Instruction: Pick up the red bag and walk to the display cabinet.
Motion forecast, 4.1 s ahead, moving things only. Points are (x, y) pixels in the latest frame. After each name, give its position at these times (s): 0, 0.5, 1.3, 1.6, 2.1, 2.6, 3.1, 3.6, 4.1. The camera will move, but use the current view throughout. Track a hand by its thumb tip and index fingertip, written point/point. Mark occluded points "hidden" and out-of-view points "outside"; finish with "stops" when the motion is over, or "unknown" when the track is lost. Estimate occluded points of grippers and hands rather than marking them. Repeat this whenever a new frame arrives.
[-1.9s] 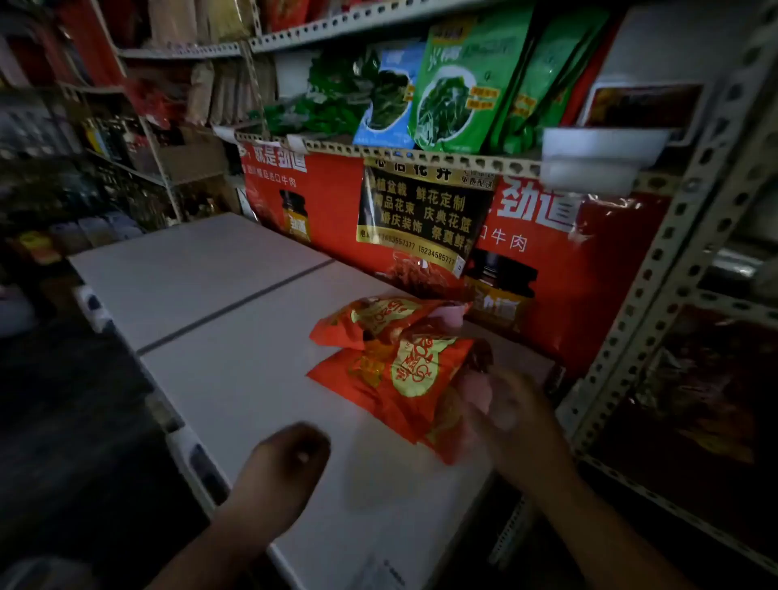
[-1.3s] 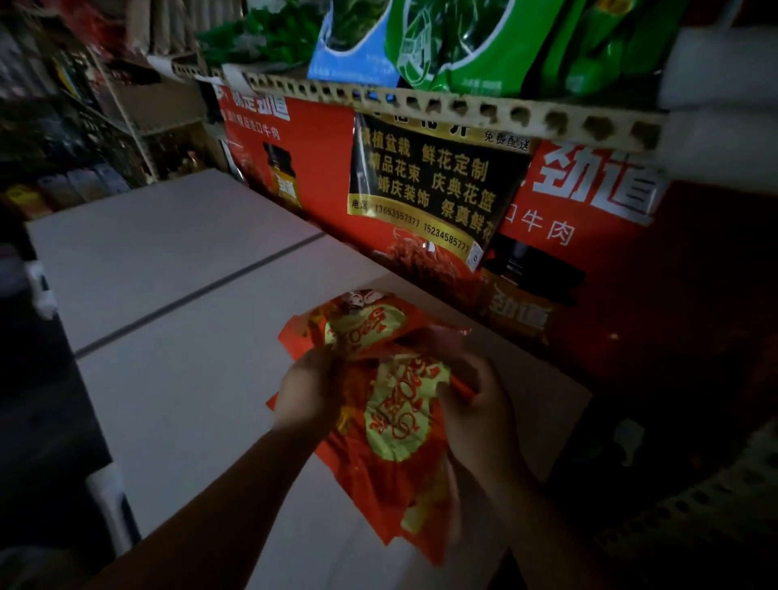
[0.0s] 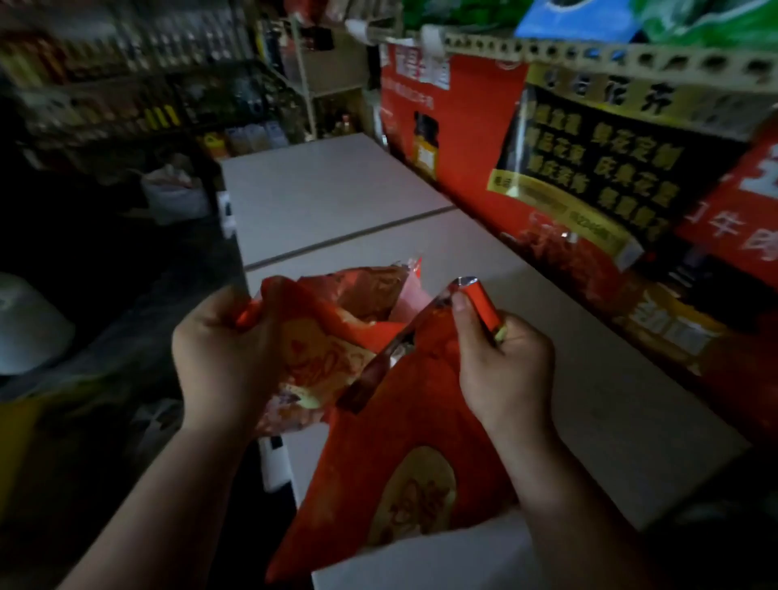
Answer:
red candy bag: (407, 438) outside hidden hidden hidden hidden hidden hidden hidden
red candy bag: (328, 347) outside hidden hidden hidden hidden hidden hidden hidden
left hand: (272, 281)/(257, 322) outside unknown
right hand: (464, 299)/(474, 353) outside unknown

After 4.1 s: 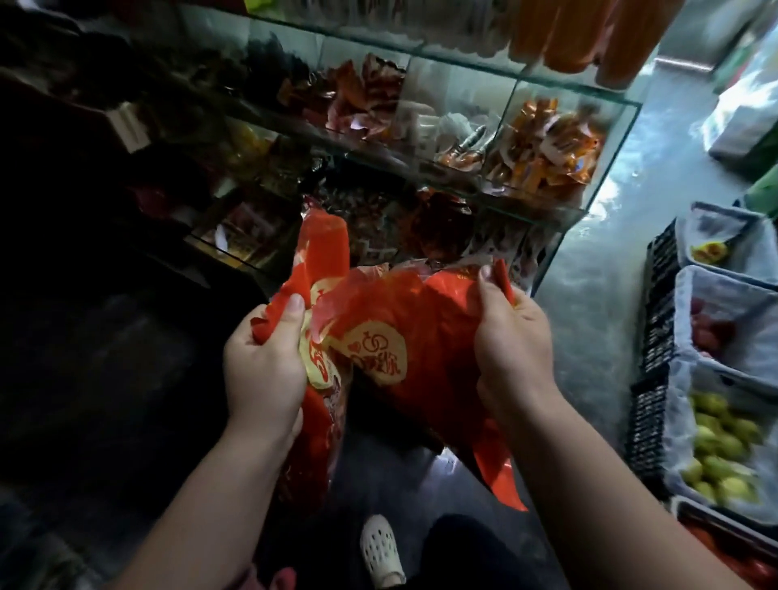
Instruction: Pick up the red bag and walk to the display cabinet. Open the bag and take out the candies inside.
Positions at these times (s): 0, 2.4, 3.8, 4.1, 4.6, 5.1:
red candy bag: (413, 347) (267, 204) (294, 236) (303, 239) (307, 235) (298, 237)
red candy bag: (316, 341) (221, 151) (233, 168) (224, 180) (242, 192) (243, 199)
left hand: (295, 294)/(308, 300) (274, 214)/(276, 209) (282, 206)/(302, 212) (250, 205)/(256, 205) (280, 215)/(292, 219) (276, 218)/(287, 220)
right hand: (480, 264)/(456, 286) (267, 180)/(265, 189) (298, 204)/(297, 207) (328, 215)/(326, 221) (329, 207)/(323, 219) (319, 205)/(313, 214)

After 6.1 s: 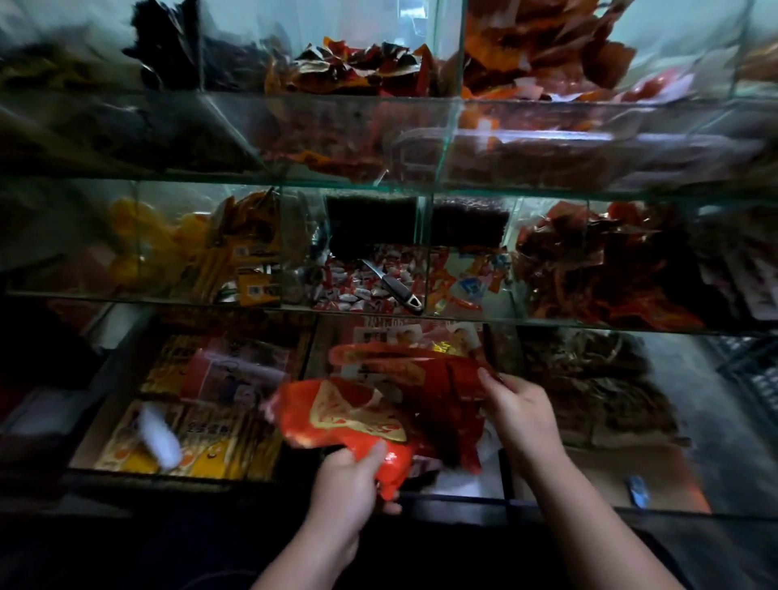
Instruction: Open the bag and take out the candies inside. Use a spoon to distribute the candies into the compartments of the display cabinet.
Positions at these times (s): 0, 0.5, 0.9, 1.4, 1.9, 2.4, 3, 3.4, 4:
red candy bag: (438, 395) (423, 434) (438, 437) (438, 439) (436, 408) (439, 439) (449, 432) (424, 441) (424, 441)
red candy bag: (343, 420) (296, 442) stops
left hand: (384, 442)/(391, 458) (374, 416)/(357, 437) (432, 493)/(428, 457) (402, 396)/(388, 382) (346, 352)/(342, 380) (371, 405)/(367, 428) (393, 369)/(393, 392) (368, 356)/(362, 361) (348, 341)/(350, 363)
right hand: (478, 364)/(467, 385) (426, 493)/(438, 433) (452, 399)/(472, 407) (477, 406)/(497, 388) (543, 381)/(538, 311) (534, 399)/(518, 355) (520, 413)/(503, 366) (389, 297)/(412, 267) (401, 303)/(414, 307)

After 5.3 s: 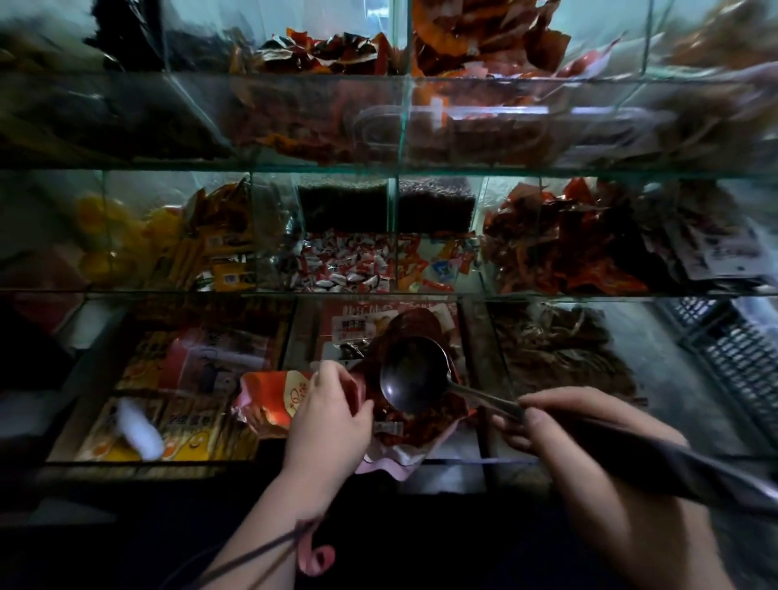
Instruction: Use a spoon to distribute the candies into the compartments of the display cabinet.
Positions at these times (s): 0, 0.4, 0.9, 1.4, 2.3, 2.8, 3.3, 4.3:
red candy bag: (407, 420) (413, 399) (413, 394) (418, 380) (415, 406) (415, 406) (415, 406) (414, 387)
metal spoon with dark handle: (535, 416) (483, 417) (501, 422) (540, 410) (592, 307) (519, 289) (535, 373) (484, 400)
left hand: (369, 396)/(351, 382) (359, 389)/(355, 392) (355, 392)/(351, 390) (415, 394)/(390, 358) (464, 255)/(459, 229) (438, 281)/(430, 253) (379, 377)/(374, 352) (395, 403)/(380, 377)
right hand: (513, 411)/(500, 440) (457, 412)/(451, 420) (475, 395)/(473, 398) (516, 383)/(515, 389) (573, 285)/(574, 280) (505, 286)/(503, 270) (499, 367)/(496, 388) (470, 372)/(463, 390)

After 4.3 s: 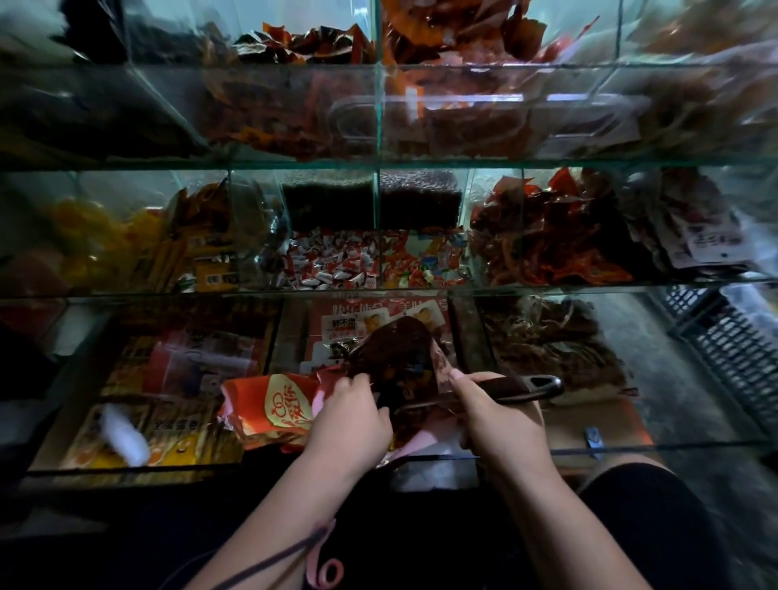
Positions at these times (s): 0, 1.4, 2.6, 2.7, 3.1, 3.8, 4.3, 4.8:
red candy bag: (399, 383) (419, 401) (396, 411) (395, 399) (400, 387) (440, 392) (449, 388) (450, 386)
metal spoon with dark handle: (468, 394) (556, 358) (519, 421) (516, 427) (437, 414) (499, 382) (493, 383) (514, 361)
left hand: (382, 400)/(367, 375) (410, 315)/(410, 298) (342, 388)/(342, 353) (344, 366)/(342, 351) (363, 341)/(361, 373) (398, 380)/(395, 397) (392, 384)/(401, 389) (383, 365)/(395, 369)
right hand: (454, 367)/(447, 385) (529, 351)/(538, 340) unknown

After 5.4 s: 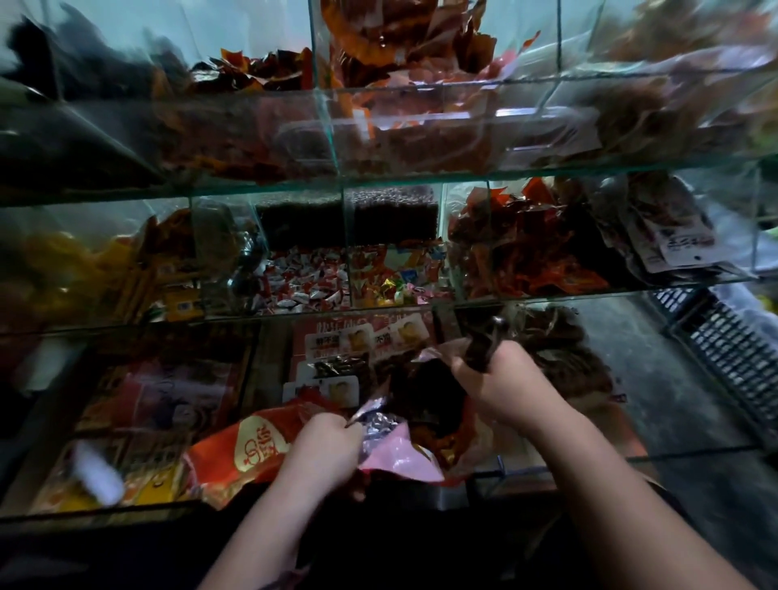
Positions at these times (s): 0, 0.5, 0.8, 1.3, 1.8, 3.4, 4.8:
red candy bag: (423, 420) (457, 414) (466, 377) (390, 409) (379, 407) (393, 401) (370, 426)
metal spoon with dark handle: (477, 353) (515, 423) (541, 400) (490, 436) (458, 437) (513, 426) (497, 412)
left hand: (360, 430)/(359, 452) (422, 437)/(403, 425) (414, 362)/(416, 366) (356, 393)/(331, 399) (313, 439)/(311, 427) (367, 390)/(363, 359) (326, 430)/(322, 400)
right hand: (455, 360)/(455, 374) (494, 410)/(491, 417) (505, 381)/(502, 407) (458, 415)/(451, 429) (429, 414)/(428, 437) (484, 404)/(489, 439) (473, 393)/(472, 430)

